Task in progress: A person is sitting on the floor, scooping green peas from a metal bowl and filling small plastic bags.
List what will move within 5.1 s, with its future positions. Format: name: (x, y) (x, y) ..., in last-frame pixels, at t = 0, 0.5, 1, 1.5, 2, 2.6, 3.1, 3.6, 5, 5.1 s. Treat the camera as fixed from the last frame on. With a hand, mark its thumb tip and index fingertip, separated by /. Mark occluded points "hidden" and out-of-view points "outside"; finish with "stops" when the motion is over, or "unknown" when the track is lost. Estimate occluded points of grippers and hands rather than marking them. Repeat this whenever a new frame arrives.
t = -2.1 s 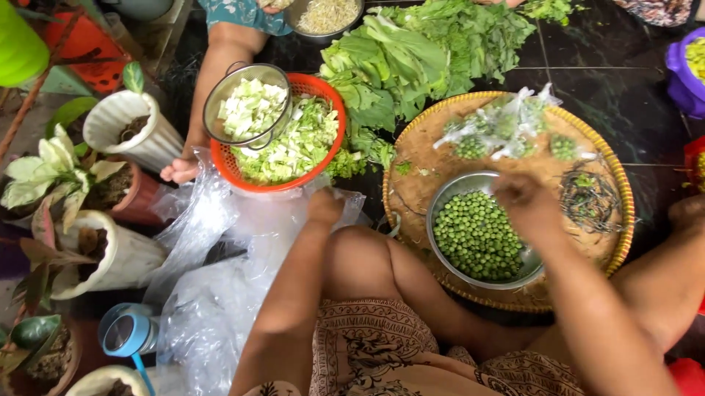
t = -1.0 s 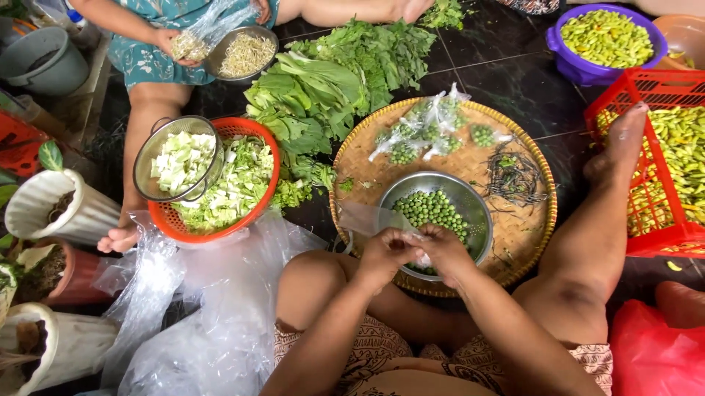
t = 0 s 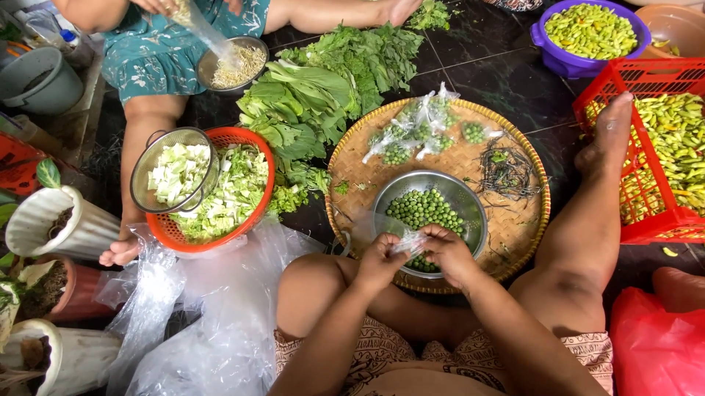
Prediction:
small clear plastic bag for peas: (391, 232) (387, 223) (392, 249) (382, 238) (368, 216) (382, 215) (406, 212) (403, 217) (419, 212) (412, 218)
left hand: (406, 255)/(397, 242) (412, 254)/(403, 249) (385, 243)/(384, 239) (393, 269)/(378, 203) (372, 228)/(354, 189) (385, 229)/(370, 188) (420, 220)/(404, 188) (414, 228)/(397, 194) (415, 234)/(424, 225) (411, 235)/(414, 234)
right hand: (423, 241)/(417, 235) (416, 239)/(411, 237) (401, 249)/(387, 238) (391, 249)/(382, 233) (413, 236)/(443, 204) (418, 233)/(415, 215) (410, 205)/(401, 198) (435, 229)/(439, 220) (446, 177)/(434, 168) (460, 165)/(447, 151)

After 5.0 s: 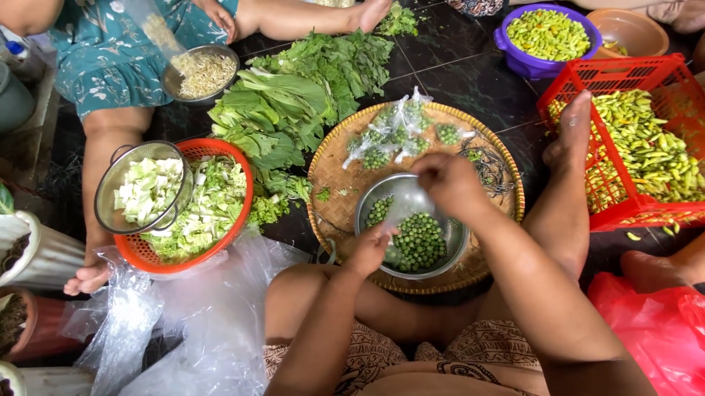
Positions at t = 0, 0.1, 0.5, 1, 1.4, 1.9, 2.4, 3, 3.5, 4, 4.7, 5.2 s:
small clear plastic bag for peas: (397, 215) (390, 220) (398, 239) (381, 229) (414, 283) (386, 348) (386, 270) (379, 240) (375, 250) (375, 251) (388, 264) (392, 143)
left hand: (394, 236)/(402, 226) (391, 238)/(393, 236) (400, 252)/(395, 245) (375, 198)/(386, 193) (403, 289)/(413, 290) (390, 327)/(402, 334) (374, 257)/(382, 250) (373, 254)/(380, 245) (374, 256)/(357, 232) (373, 251)/(343, 226) (392, 264)/(389, 255) (320, 238)/(312, 233)
right hand: (421, 178)/(409, 170) (434, 167)/(421, 153) (421, 227)/(422, 236) (397, 251)/(385, 253) (411, 254)/(396, 256) (404, 300)/(399, 298) (396, 251)/(390, 245) (385, 258)/(382, 255) (387, 248)/(384, 247) (380, 253)/(384, 252) (384, 257)/(387, 259) (397, 151)/(401, 127)

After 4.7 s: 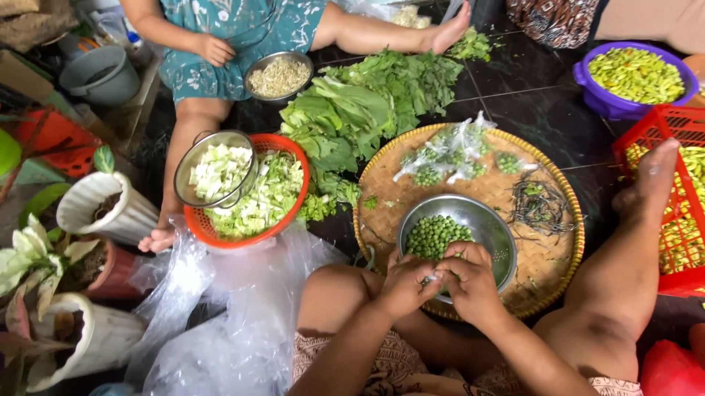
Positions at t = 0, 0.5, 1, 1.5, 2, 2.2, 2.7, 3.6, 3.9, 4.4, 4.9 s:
small clear plastic bag for peas: (432, 279) (455, 159) (443, 148) stops
small clear plastic bag for peas: hidden hidden hidden (422, 245) (390, 223) (426, 239) (432, 244) (438, 260) (428, 249) (422, 237) (417, 242)
left hand: (441, 279)/(438, 269) (373, 240)/(366, 234) (265, 243)/(256, 242) (398, 267)/(392, 241) (380, 234)/(377, 240) (413, 239)/(415, 261) (418, 250)/(422, 261) (424, 265)/(428, 263) (438, 279)/(432, 265) (427, 267)/(428, 263) (406, 254)/(407, 252)
right hand: (435, 271)/(438, 273) (466, 168)/(474, 144) (427, 248)/(428, 232) (457, 237)/(450, 240) (485, 225)/(499, 220) (415, 265)/(426, 246) (440, 260)/(441, 259) (446, 256)/(443, 260) (451, 256)/(448, 254) (449, 257)/(445, 260) (428, 273)/(419, 261)

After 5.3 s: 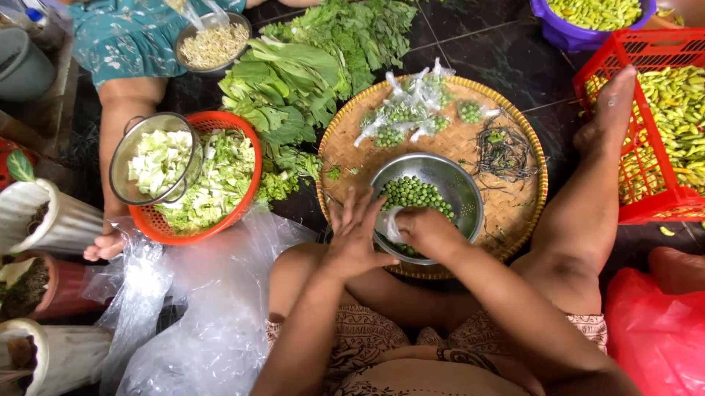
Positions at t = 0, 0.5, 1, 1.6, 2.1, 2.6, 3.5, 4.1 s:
small clear plastic bag for peas: (390, 225) (378, 215) (378, 209) (407, 197) (394, 202) (400, 207) (417, 200) (427, 203)
left hand: (400, 258)/(386, 198) (377, 222)/(376, 192) (379, 217)/(373, 189) (422, 205)/(402, 166) (400, 206)/(379, 166) (408, 213)/(389, 171) (404, 215)/(407, 194) (408, 209)/(402, 218)
right hand: (401, 233)/(398, 229) (411, 251)/(428, 215) (409, 217)/(407, 193) (417, 195)/(405, 190) (423, 216)/(429, 185) (429, 207)/(423, 200) (428, 182)/(434, 177) (437, 186)/(427, 182)

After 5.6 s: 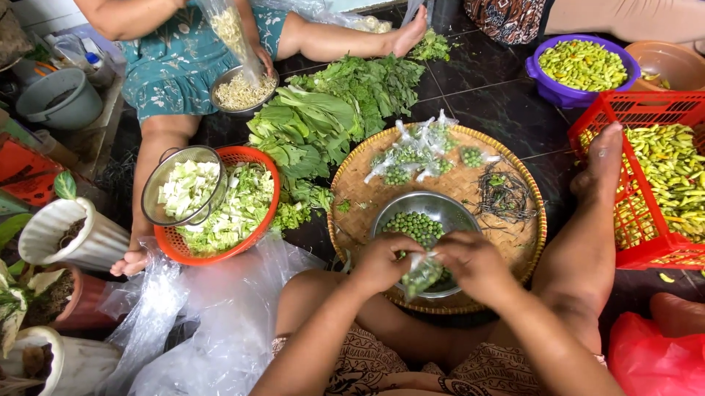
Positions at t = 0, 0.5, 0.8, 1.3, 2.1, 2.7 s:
small clear plastic bag for peas: (422, 273) (406, 255) (410, 263) (404, 270) (410, 275) (398, 166)
left hand: (414, 253)/(422, 249) (399, 260)/(404, 256) (409, 267)/(411, 261) (403, 268)/(405, 267) (416, 277)/(413, 268) (295, 240)/(278, 232)
right hand: (440, 259)/(433, 257) (401, 274)/(405, 266) (416, 264)/(419, 261) (410, 264)/(409, 262) (416, 263)/(416, 262) (401, 172)/(403, 157)

